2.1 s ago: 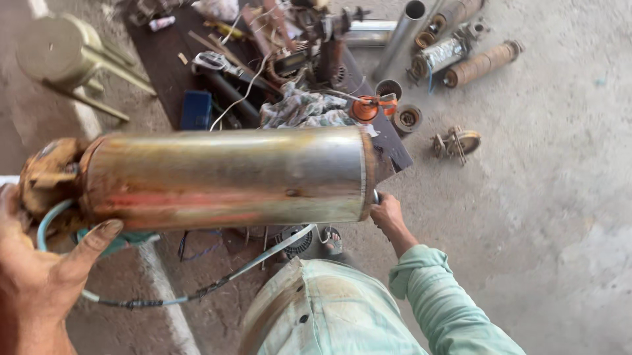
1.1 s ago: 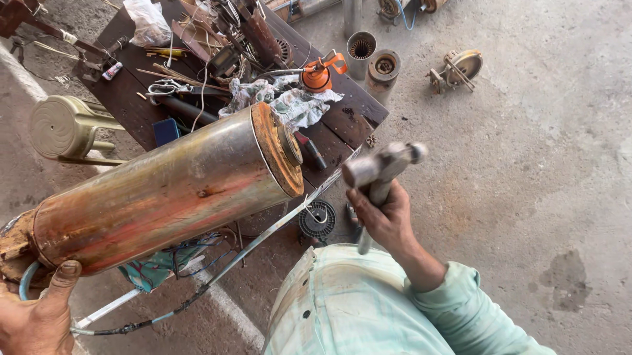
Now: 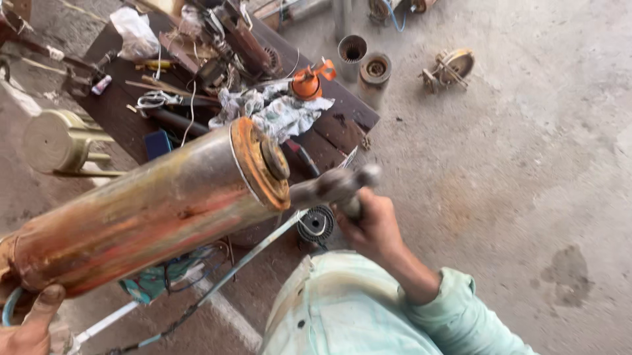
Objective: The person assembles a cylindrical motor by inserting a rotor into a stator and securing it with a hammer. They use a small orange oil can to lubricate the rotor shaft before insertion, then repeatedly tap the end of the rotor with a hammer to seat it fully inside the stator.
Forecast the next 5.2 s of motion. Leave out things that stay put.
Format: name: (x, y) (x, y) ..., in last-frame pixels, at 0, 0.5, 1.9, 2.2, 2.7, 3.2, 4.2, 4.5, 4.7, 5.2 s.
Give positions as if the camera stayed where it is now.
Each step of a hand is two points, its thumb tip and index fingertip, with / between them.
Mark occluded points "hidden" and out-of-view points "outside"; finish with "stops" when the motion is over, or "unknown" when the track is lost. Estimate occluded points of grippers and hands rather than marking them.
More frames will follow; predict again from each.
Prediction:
rusty steel cylindrical motor: (138, 215) (143, 218) (133, 237) (131, 237) (126, 236) (136, 221) (117, 239) (90, 263) (90, 263) (99, 236)
ball-peen hammer: (346, 197) (318, 156) (324, 141) (305, 147) (330, 181) (320, 175) (423, 321) (413, 291) (401, 297) (351, 302)
left hand: (65, 271)/(36, 251) (65, 285)/(42, 263) (60, 295)/(28, 283) (63, 293)/(33, 271) (54, 299)/(22, 278) (68, 294)/(34, 272) outside/(174, 324) outside/(233, 288) outside/(252, 266) (185, 279)/(229, 218)
right hand: (336, 210)/(336, 204) (309, 168)/(314, 156) (304, 156)/(310, 147) (298, 160)/(308, 154) (322, 193)/(323, 184) (310, 191)/(312, 182) (403, 316)/(410, 318) (392, 292)/(398, 293) (378, 307)/(380, 295) (324, 304)/(333, 305)

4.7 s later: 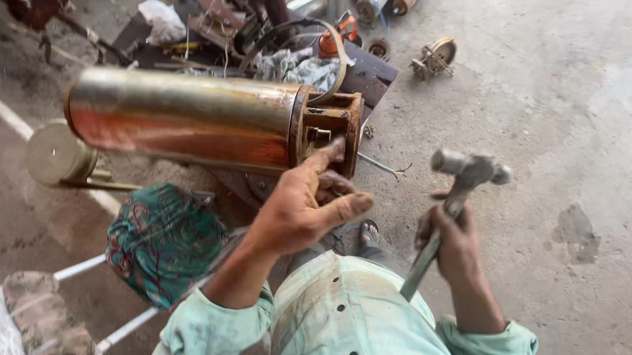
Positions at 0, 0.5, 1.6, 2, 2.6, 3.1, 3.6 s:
rusty steel cylindrical motor: (207, 120) (196, 121) (203, 117) (203, 118) (218, 110) (224, 114) (235, 115)
ball-peen hammer: (455, 199) (410, 211) (393, 202) (390, 199) (450, 147) (386, 132) (379, 157)
left hand: (356, 204)/(337, 143) (263, 181)/(313, 101) (271, 183)/(308, 99) (266, 183)/(299, 98) (262, 184)/(291, 103) (261, 184)/(282, 105) (267, 181)/(286, 103)
right hand: (435, 213)/(434, 206) (384, 218)/(392, 220) (378, 211)/(390, 215) (369, 207)/(379, 208) (408, 149)/(417, 157) (375, 154)/(381, 156) (366, 178)/(374, 169)

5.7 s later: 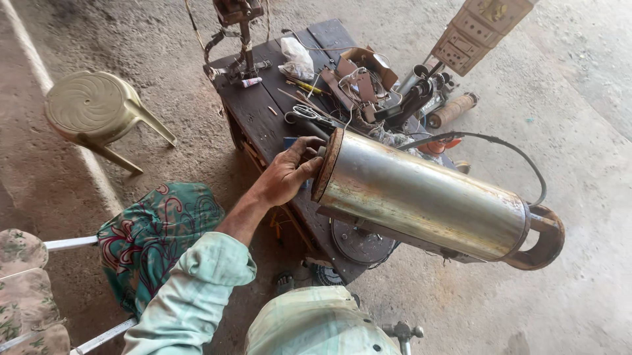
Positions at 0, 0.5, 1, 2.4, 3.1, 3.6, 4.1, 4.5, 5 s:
rusty steel cylindrical motor: (430, 202) (425, 199) (407, 203) (395, 207) (398, 208) (420, 193) (430, 205) (411, 201) (390, 201)
ball-peen hammer: hidden (410, 333) (341, 115) (296, 126) (304, 160) (488, 287) (412, 350) (440, 337) (476, 299)
left hand: (319, 159)/(325, 146) (323, 167)/(332, 148) (330, 149)/(343, 128) (270, 176)/(280, 161) (309, 161)/(314, 141) (333, 151)/(339, 142) (314, 150)/(318, 153) (273, 137)/(283, 137) (263, 166)/(255, 141)

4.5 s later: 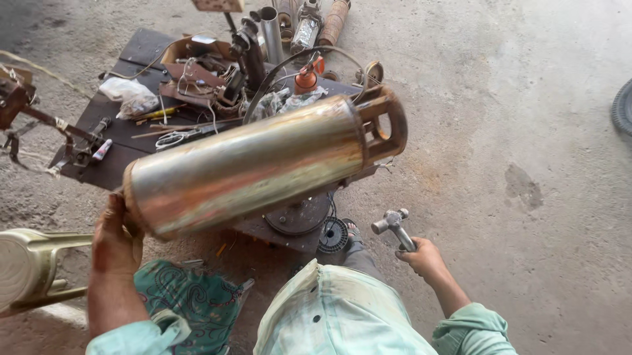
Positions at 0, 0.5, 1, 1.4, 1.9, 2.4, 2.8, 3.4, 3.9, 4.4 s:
rusty steel cylindrical motor: (262, 163) (249, 176) (230, 192) (235, 193) (271, 152) (278, 141) (265, 152) (259, 173) (278, 167) (301, 184)
ball-peen hammer: (402, 237) (418, 182) (370, 127) (346, 94) (352, 98) stops
left hand: (111, 198)/(132, 187) (106, 237)/(96, 215) (75, 223)/(82, 217) (74, 235)/(89, 218) (86, 226)/(100, 210) (90, 244)/(84, 219) (107, 243)/(97, 219) (136, 278)/(121, 265) (266, 326)/(249, 315) (362, 298)/(343, 271)
right hand: (391, 251)/(396, 247) (408, 199)/(412, 197) (371, 139)/(371, 128) (346, 107)/(343, 114) (391, 136)/(367, 118) (403, 141)/(371, 118) (404, 142)/(374, 109) (382, 103)/(384, 70) (388, 119)/(387, 104) (409, 223)/(400, 205)

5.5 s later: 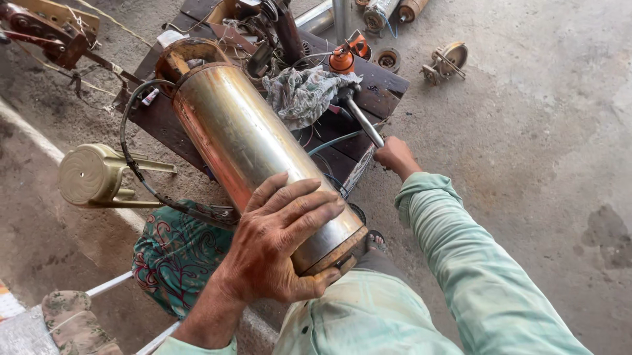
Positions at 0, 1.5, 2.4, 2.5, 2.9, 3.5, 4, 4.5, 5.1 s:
rusty steel cylindrical motor: (259, 158) (269, 202) (257, 208) (252, 206) (251, 211) (258, 214) (253, 210) (248, 197) (229, 161)
ball-peen hammer: (362, 120) (404, 312) (368, 305) (351, 284) (349, 286) (348, 275) (340, 305) (332, 303) (427, 336)
left hand: (335, 271)/(335, 206) (322, 265)/(345, 209) (313, 289)/(346, 221) (313, 285)/(346, 216) (319, 280)/(348, 220) (313, 259)/(344, 221) (318, 263)/(344, 216) (321, 261)/(348, 220) (147, 224)/(138, 183)
right hand: (371, 150)/(377, 147) (359, 264)/(364, 273) (342, 277)/(346, 292) (334, 274)/(340, 294) (334, 279)/(343, 285) (335, 268)/(333, 272) (330, 277)/(336, 272) (331, 290)/(334, 282) (410, 315)/(410, 319)

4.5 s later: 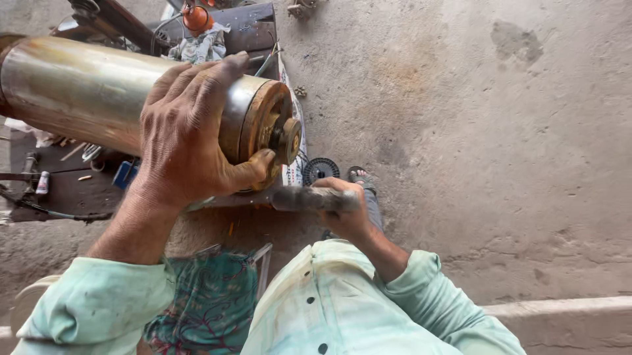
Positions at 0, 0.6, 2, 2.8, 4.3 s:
rusty steel cylindrical motor: (128, 101) (117, 126) (94, 81) (102, 100) (137, 136)
ball-peen hammer: (324, 202) (421, 172) (350, 114) (351, 157) (243, 41)
left hand: (267, 145)/(239, 54) (74, 236)/(30, 203) (204, 99)/(159, 75) (202, 102)/(156, 68) (52, 122)/(37, 114)
right hand: (320, 201)/(317, 191) (401, 178)/(403, 181) (317, 127)/(320, 117) (330, 165)/(330, 163) (296, 95)/(297, 94)

